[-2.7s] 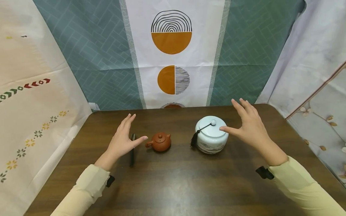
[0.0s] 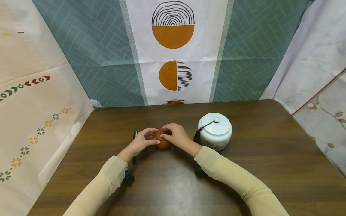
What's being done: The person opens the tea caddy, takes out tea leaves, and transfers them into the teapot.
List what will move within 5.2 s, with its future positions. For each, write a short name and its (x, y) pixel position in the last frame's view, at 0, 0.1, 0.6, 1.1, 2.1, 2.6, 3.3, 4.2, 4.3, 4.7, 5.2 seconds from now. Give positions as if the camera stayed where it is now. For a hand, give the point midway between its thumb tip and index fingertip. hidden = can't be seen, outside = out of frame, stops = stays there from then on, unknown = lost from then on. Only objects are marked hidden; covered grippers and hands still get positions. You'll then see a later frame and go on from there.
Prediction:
small brown clay teapot lid: (161, 134) (161, 134) (162, 135) (162, 135) (163, 138) (170, 156) (169, 169) stops
left hand: (157, 136) (157, 136) (158, 136) (158, 136) (158, 135) (158, 135) (159, 135) (159, 135) (158, 135) (155, 126) (164, 111)
right hand: (159, 133) (159, 133) (159, 134) (159, 134) (161, 137) (168, 155) (166, 168) (163, 165) (164, 163) (167, 154) (184, 134)

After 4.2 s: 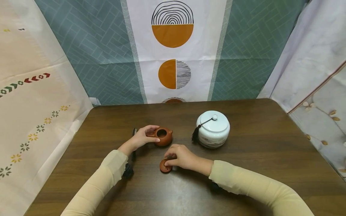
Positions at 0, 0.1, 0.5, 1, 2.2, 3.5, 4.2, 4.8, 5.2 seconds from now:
left hand: (158, 133) (157, 133) (155, 124) (163, 108) (204, 108) (215, 117) stops
right hand: (163, 161) (163, 160) (167, 150) (183, 131) (220, 118) (221, 125) stops

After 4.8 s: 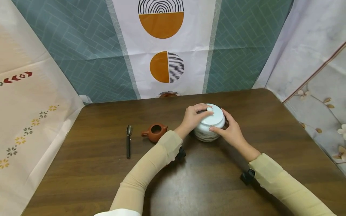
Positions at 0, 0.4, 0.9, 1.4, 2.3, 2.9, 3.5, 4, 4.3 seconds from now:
white ceramic caddy lid with tassel: (211, 114) (210, 114) (209, 114) (211, 112) (211, 112) (208, 118) (200, 134) (202, 154) (205, 160)
left hand: (211, 110) (211, 110) (210, 110) (210, 108) (210, 109) (207, 114) (200, 131) (204, 152) (205, 159)

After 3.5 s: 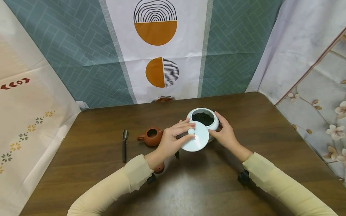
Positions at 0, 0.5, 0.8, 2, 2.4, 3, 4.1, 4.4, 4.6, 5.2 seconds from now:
white ceramic caddy lid with tassel: (194, 136) (197, 156) (199, 161) (204, 180) (204, 177) stops
left hand: (193, 133) (197, 154) (199, 161) (205, 179) (205, 176) (195, 168) (136, 138) (125, 140) (122, 142) (122, 147)

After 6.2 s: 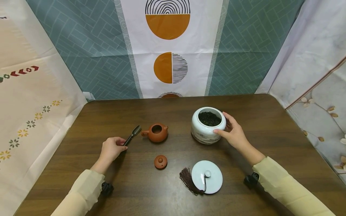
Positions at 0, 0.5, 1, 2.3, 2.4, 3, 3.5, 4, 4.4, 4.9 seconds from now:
metal tea scoop with dark handle: (130, 138) (129, 136) (126, 133) (128, 118) (128, 117) (139, 112) (151, 109) (160, 104) (169, 99) (181, 101)
left hand: (124, 146) (121, 141) (120, 134) (116, 117) (116, 116) (126, 110) (138, 103) (147, 96) (157, 91) (169, 90)

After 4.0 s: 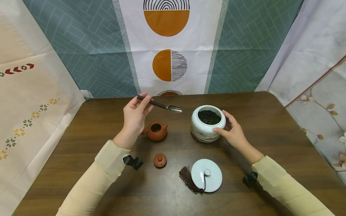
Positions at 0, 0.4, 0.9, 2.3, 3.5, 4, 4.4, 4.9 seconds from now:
metal tea scoop with dark handle: (159, 104) (169, 99) (180, 100) (200, 108) (201, 109) (200, 111) stops
left hand: (146, 94) (156, 90) (168, 89) (197, 99) (203, 102) (199, 102) (197, 103) (195, 103)

